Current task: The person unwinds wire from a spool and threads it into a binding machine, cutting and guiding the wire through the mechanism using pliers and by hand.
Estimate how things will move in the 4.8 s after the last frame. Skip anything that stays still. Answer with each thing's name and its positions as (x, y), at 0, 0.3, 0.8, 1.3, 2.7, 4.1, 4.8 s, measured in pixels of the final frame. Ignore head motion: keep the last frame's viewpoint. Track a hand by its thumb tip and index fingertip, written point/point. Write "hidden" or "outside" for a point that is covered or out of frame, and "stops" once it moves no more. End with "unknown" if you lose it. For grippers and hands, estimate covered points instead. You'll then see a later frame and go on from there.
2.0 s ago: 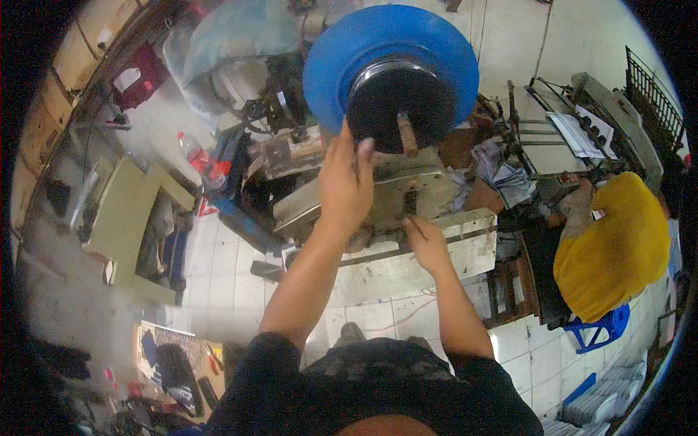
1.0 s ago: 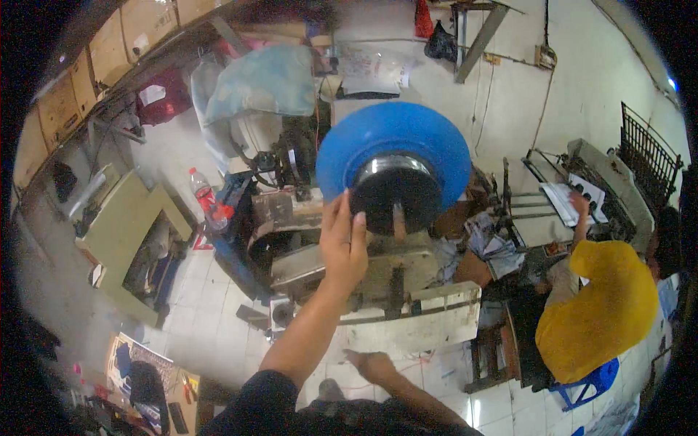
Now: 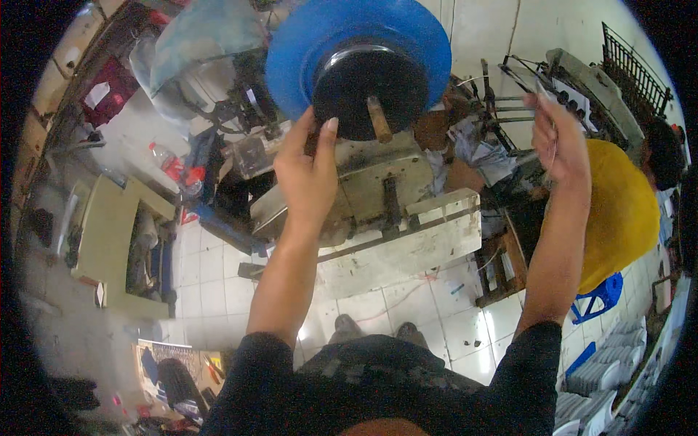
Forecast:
thin silver wire strand: (534, 93) outside (285, 155) (417, 164) (378, 177) (331, 79) (432, 130)
black spool of silver wire: (370, 90) (370, 88) (372, 89) (369, 88) (380, 89) (383, 82) (376, 89)
slim metal hand tool: (554, 150) (493, 79) hidden hidden hidden hidden hidden
left hand: (330, 123)/(312, 112) (322, 118)/(305, 108) (311, 73)/(311, 81) (310, 95)/(307, 88) (343, 108)/(328, 85) (313, 89)/(335, 82) (335, 106)/(330, 85)
right hand: (543, 94)/(527, 99) outside (277, 183)/(292, 185) (449, 195)/(451, 202) (395, 189)/(404, 193) (321, 127)/(340, 109) (465, 123)/(479, 123)

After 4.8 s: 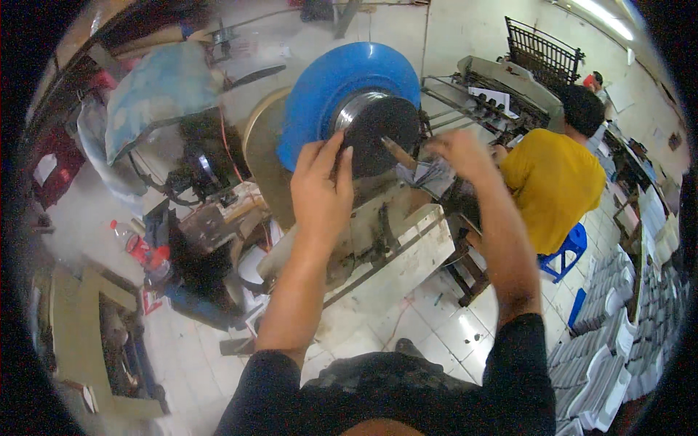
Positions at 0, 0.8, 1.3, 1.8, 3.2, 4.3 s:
thin silver wire strand: (414, 158) (381, 185) (360, 202) (432, 61) (435, 53) (344, 152)
left hand: (348, 150)/(338, 133) (323, 143)/(338, 139) (352, 161)/(341, 149) (349, 161)/(334, 153) (346, 169)/(340, 165) (328, 140)/(351, 141)
right hand: (429, 148)/(437, 145) (316, 147)/(329, 140) (374, 210)/(381, 203) (451, 60)/(458, 54) (449, 44)/(455, 40) (337, 221)/(331, 176)

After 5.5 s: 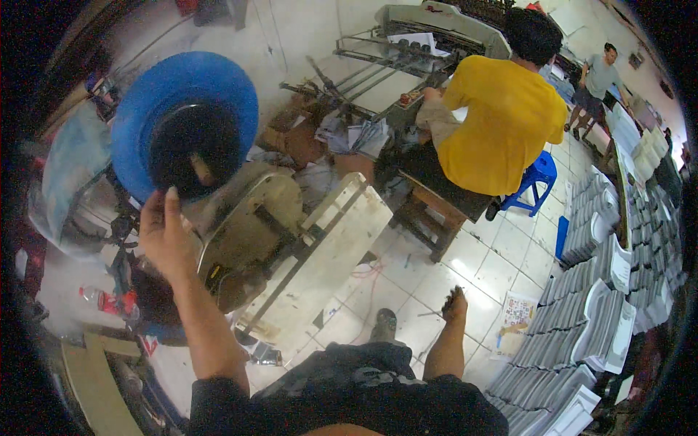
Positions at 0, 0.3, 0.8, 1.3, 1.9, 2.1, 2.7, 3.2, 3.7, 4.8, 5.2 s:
thin silver wire strand: hidden hidden hidden (237, 263) (243, 142) (243, 178) (228, 89) hidden hidden (164, 119) (169, 188)
slim metal hand tool: (430, 314) (405, 347) (404, 337) (358, 249) (293, 118) hidden hidden hidden hidden hidden hidden
left hand: (170, 191)/(161, 188) (159, 191)/(151, 186) (175, 187)/(169, 185) (174, 184)/(165, 183) (176, 188)/(170, 185) (172, 188)/(166, 184) (176, 186)/(172, 180) (123, 170)/(145, 151) (154, 175)/(155, 164) (174, 163)/(167, 156) (152, 199)/(155, 171)
right hand: (458, 286)/(451, 289) (405, 296)/(398, 302) (370, 307)/(363, 285) (261, 267)/(269, 257) (254, 93)/(275, 97) (281, 116)/(292, 107) (241, 71)/(268, 62) (157, 160)/(168, 149) (215, 254)/(212, 235) (175, 107)/(178, 85) (169, 215)/(175, 196)

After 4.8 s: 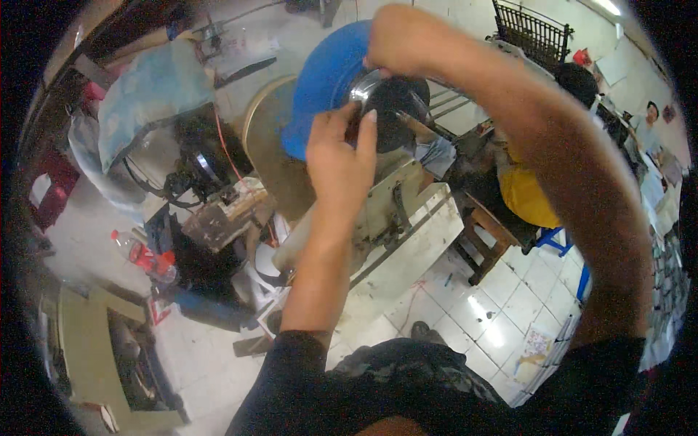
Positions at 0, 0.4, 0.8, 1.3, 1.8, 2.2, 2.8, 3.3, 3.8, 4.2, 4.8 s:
thin silver wire strand: (363, 74) (345, 137) (393, 174) (377, 57) (367, 114) (358, 163) (366, 183) (376, 175) (374, 72) (323, 104) (321, 129)
black spool of silver wire: (389, 109) (379, 104) (388, 109) (377, 113) (396, 93) (387, 109) (385, 110) (376, 112) (377, 114) (382, 109) (389, 93)
slim metal hand tool: hidden hidden hidden hidden (426, 141) (447, 216) (460, 285) hidden hidden hidden hidden
left hand: (372, 115)/(353, 107) (317, 141)/(320, 118) (362, 129)/(353, 121) (346, 138)/(336, 133) (349, 139)/(342, 133) (358, 139)/(352, 132) (361, 152)/(349, 142) (360, 157)/(349, 155) (365, 153)/(355, 171) (371, 154)/(362, 169) (386, 157)/(387, 154)
right hand: (373, 70)/(378, 53) (337, 162)/(354, 146) (409, 184)/(407, 185) (395, 48)/(398, 42) (328, 130)/(329, 118) (349, 179)/(362, 158) (473, 237)/(468, 234) (431, 162)/(421, 169) (399, 57)/(402, 64) (388, 71)/(384, 67) (303, 153)/(329, 157)

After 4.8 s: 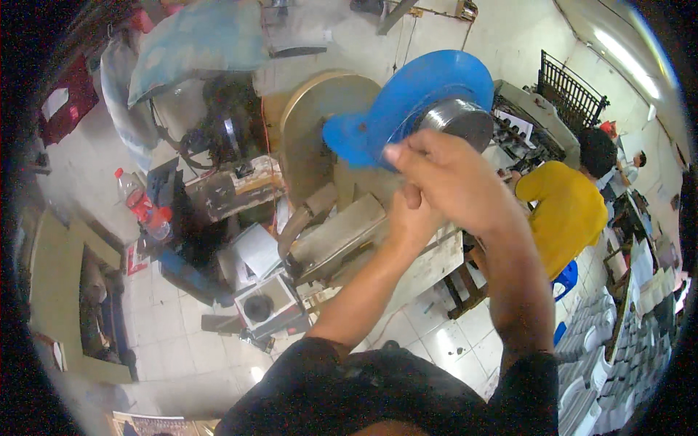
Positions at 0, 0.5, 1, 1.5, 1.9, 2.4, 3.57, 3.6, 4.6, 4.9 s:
thin silver wire strand: (395, 135) (389, 139) (420, 195) (445, 194) (454, 179) (433, 183) (430, 193) (428, 195) (453, 173) (451, 175)
black spool of silver wire: (458, 123) (456, 138) (465, 140) (476, 141) (465, 141) (453, 139) (443, 136) (443, 135) (454, 138) (448, 137)
slim metal hand tool: hidden hidden hidden hidden (439, 212) (416, 225) hidden hidden hidden hidden
left hand: (438, 180)/(436, 177) (444, 185)/(443, 185) (441, 148)/(429, 121) (439, 139)/(432, 118) (423, 137)/(415, 118) (419, 135)/(403, 118) (425, 179)/(414, 182) (424, 179)/(413, 182) (435, 164)/(425, 174) (429, 168)/(417, 179)
right hand: (391, 154)/(405, 165) (377, 169)/(387, 176) (407, 206)/(403, 205) (449, 199)/(443, 201) (462, 176)/(461, 170) (433, 183)/(437, 180) (443, 199)/(446, 199) (445, 199)/(446, 201) (452, 191)/(449, 183) (454, 191)/(451, 185)

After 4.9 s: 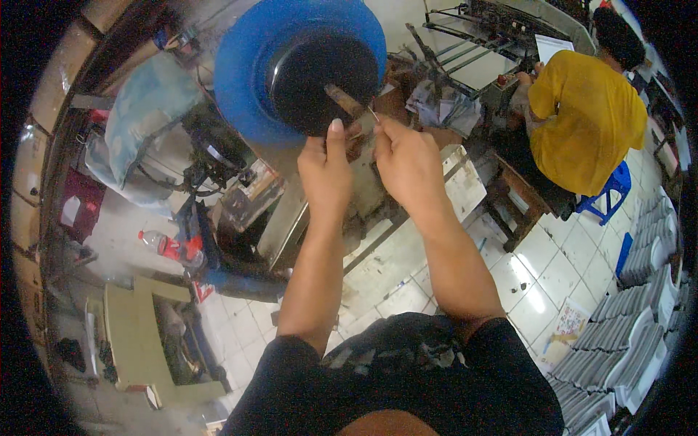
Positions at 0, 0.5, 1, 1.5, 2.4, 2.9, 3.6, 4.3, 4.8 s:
thin silver wire strand: (373, 113) (368, 104) (363, 115) (372, 112) (325, 139) (351, 117) (365, 131) (384, 137) (431, 247)
left hand: (335, 121)/(341, 135) (334, 120)/(335, 140) (331, 121)/(347, 133) (333, 121)/(348, 142) (346, 152)/(307, 150) (338, 164)/(307, 150) (350, 139)/(317, 137) (352, 135)/(331, 133) (328, 293)/(311, 292)
right hand: (380, 132)/(380, 124) (367, 112)/(382, 107) (365, 99)/(364, 100) (372, 118)/(367, 127) (334, 130)/(336, 144) (367, 111)/(363, 96) (373, 123)/(368, 116) (410, 137)/(397, 129) (435, 247)/(431, 256)

